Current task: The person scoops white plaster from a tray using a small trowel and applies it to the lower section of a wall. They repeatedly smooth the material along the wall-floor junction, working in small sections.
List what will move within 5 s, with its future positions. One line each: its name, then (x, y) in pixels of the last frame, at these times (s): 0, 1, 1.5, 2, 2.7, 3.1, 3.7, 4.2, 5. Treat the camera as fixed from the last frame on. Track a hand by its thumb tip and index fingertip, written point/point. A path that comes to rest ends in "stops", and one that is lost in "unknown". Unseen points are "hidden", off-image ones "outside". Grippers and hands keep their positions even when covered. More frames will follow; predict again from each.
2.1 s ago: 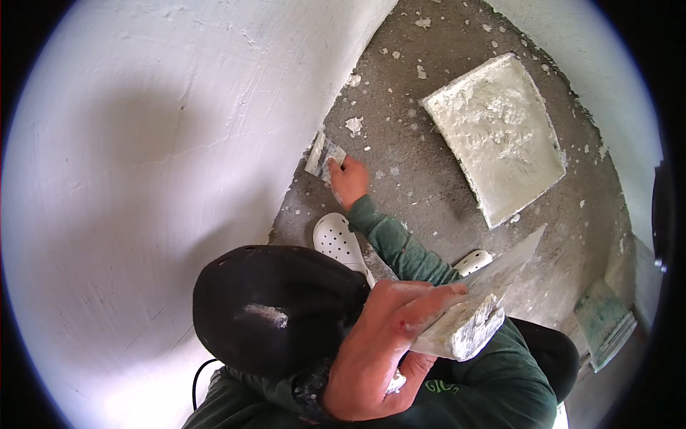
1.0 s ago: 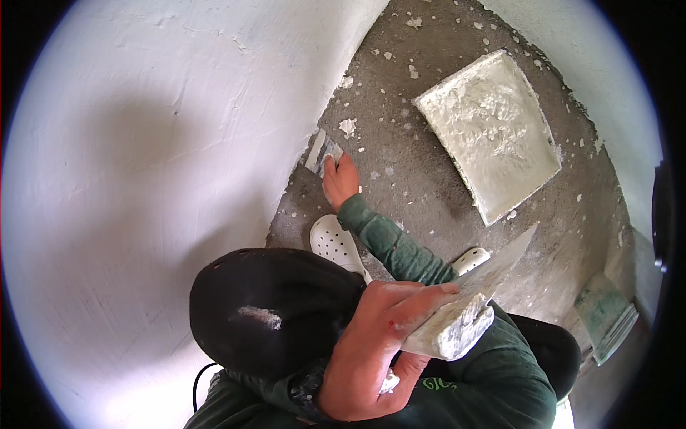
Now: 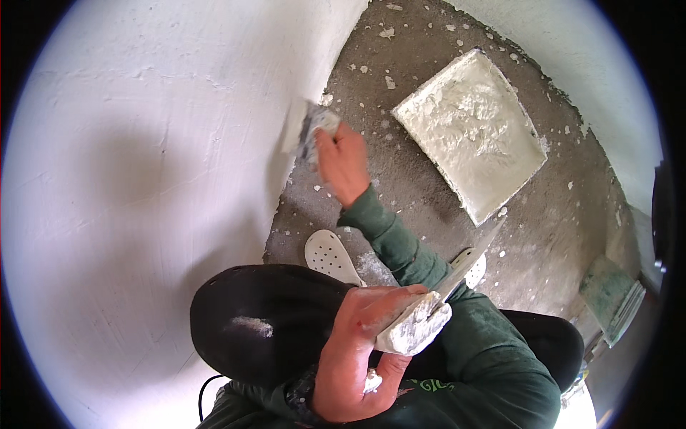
small metal putty scraper: (311, 130) (572, 27) hidden hidden hidden hidden hidden (542, 48) (506, 18)
large rectangular plastering trowel: (429, 305) (655, 182) hidden (561, 143) (518, 72) (598, 89) (521, 157) stops
right hand: (313, 136)/(316, 144) (582, 33)/(580, 32) unknown

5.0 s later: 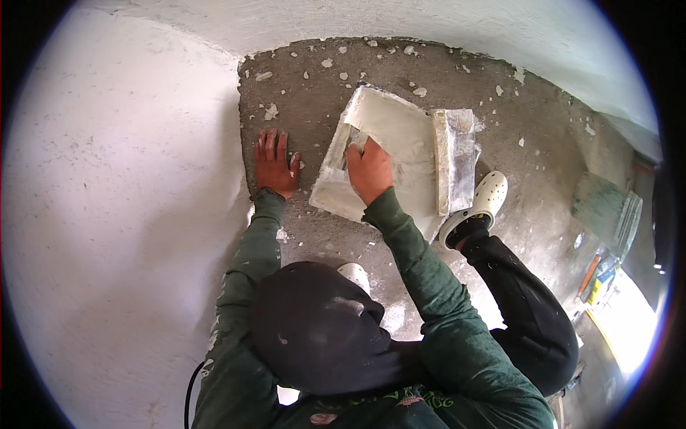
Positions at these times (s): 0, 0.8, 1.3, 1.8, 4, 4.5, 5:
small metal putty scraper: (349, 148) (343, 108) (293, 51) (280, 42) (333, 31) (305, 27) (339, 32)
left hand: (296, 156)/(284, 132) (292, 143)/(280, 119) (277, 140)/(265, 117) (273, 140)/(259, 116) (279, 128)/(267, 104) (274, 130)/(263, 106) (281, 129)/(269, 105)
right hand: (355, 148)/(362, 152) (363, 120)/(358, 117) (294, 58)/(314, 59) (286, 40)/(287, 39) (314, 43)/(316, 45) (314, 28)/(312, 27) (357, 34)/(355, 34)

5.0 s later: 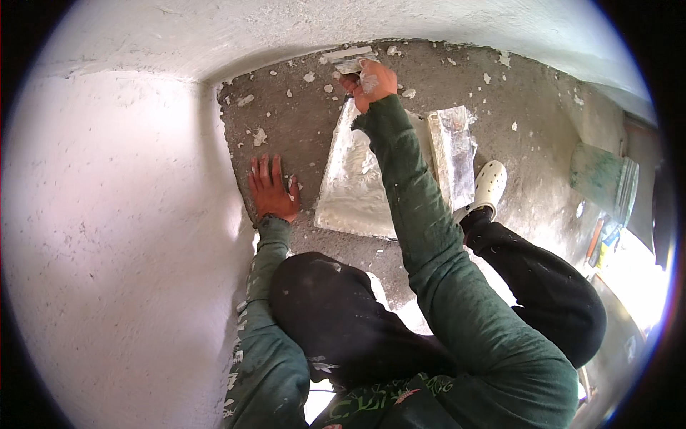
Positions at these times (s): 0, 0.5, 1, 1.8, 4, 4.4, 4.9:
small metal putty scraper: (348, 60) (380, 40) (404, 90) (336, 65) (414, 156) (441, 71) (430, 53)
left hand: (300, 176)/(284, 153) (307, 172)/(292, 149) (324, 176)/(309, 153) (314, 169)/(298, 145) (341, 165)/(330, 142) stops
right hand: (369, 61)/(366, 60) (379, 50)/(380, 45) (420, 100)/(409, 95) (329, 70)/(337, 71) (430, 154)/(422, 152) (453, 84)/(448, 78) (427, 83)/(438, 68)

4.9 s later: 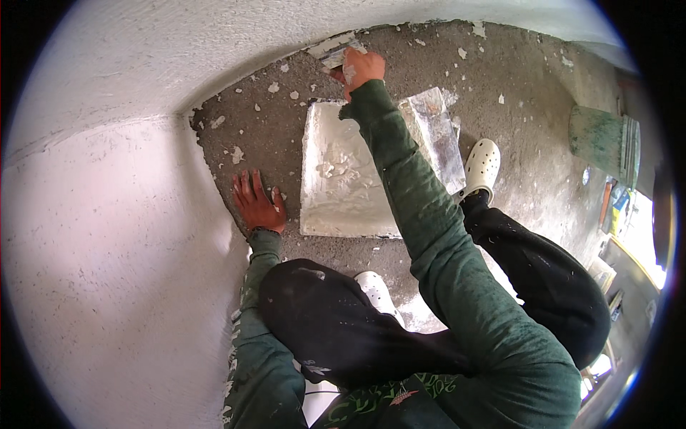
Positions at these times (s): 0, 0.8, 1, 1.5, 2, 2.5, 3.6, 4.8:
small metal putty scraper: (336, 51) (335, 63) (349, 46) (353, 127) (318, 169) (335, 176) (394, 36) (375, 34)
right hand: (341, 84)/(348, 64) (360, 73)/(363, 66) (352, 74)/(360, 57) (363, 129)/(363, 130) (323, 178)/(330, 175) (345, 175)/(344, 175) (392, 45)/(395, 44) (369, 42)/(384, 40)

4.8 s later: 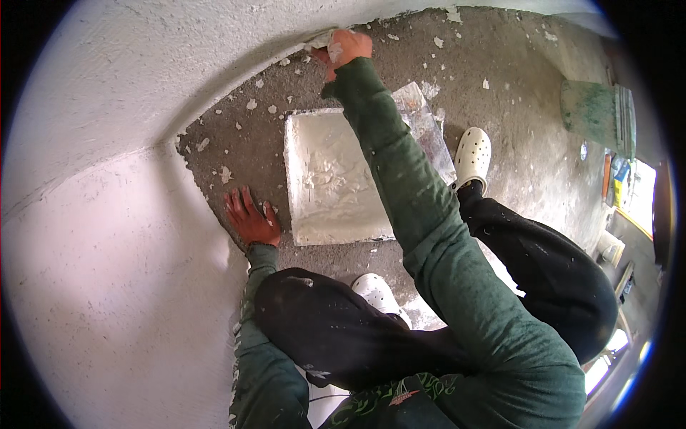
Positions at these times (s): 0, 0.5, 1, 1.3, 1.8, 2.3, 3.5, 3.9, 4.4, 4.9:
small metal putty scraper: (320, 41) (289, 58) (363, 45) (390, 27) (346, 27) (358, 34) (301, 164) (313, 167) (340, 158) (438, 23)
right hand: (316, 51)/(331, 46) (292, 88)/(303, 73) (365, 55)/(364, 52) (397, 28)/(398, 25) (350, 37)/(358, 30) (361, 54)/(372, 48) (303, 185)/(308, 176) (308, 189)/(314, 182) (356, 154)/(345, 151) (446, 34)/(446, 34)

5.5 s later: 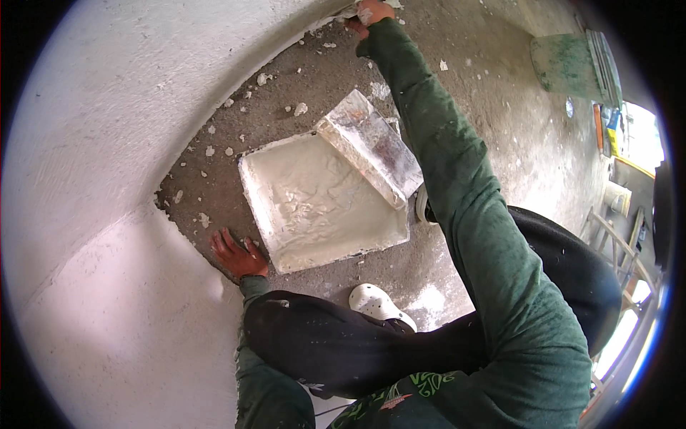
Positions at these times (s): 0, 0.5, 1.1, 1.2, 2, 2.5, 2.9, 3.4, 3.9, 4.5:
small metal putty scraper: (347, 12) (373, 8) (390, 5) (364, 17) (315, 41) (320, 20) (304, 36) (251, 211) (214, 209) (229, 210)
left hand: (247, 238)/(225, 229) (258, 227)/(235, 219) (259, 224)/(236, 215) (258, 226)/(234, 218) (246, 237)/(224, 228) (236, 241)/(213, 232) (241, 247)/(219, 239) (226, 252)/(204, 243) (218, 265)/(196, 257) (226, 257)/(205, 248)
right hand: (354, 20)/(359, 18) (392, 3)/(385, 6) (390, 2)/(390, 2) (372, 32)/(376, 27) (327, 49)/(328, 50) (321, 30)/(331, 25) (311, 52)/(318, 41) (255, 212)/(261, 202) (219, 217)/(225, 212) (235, 214)/(238, 207)

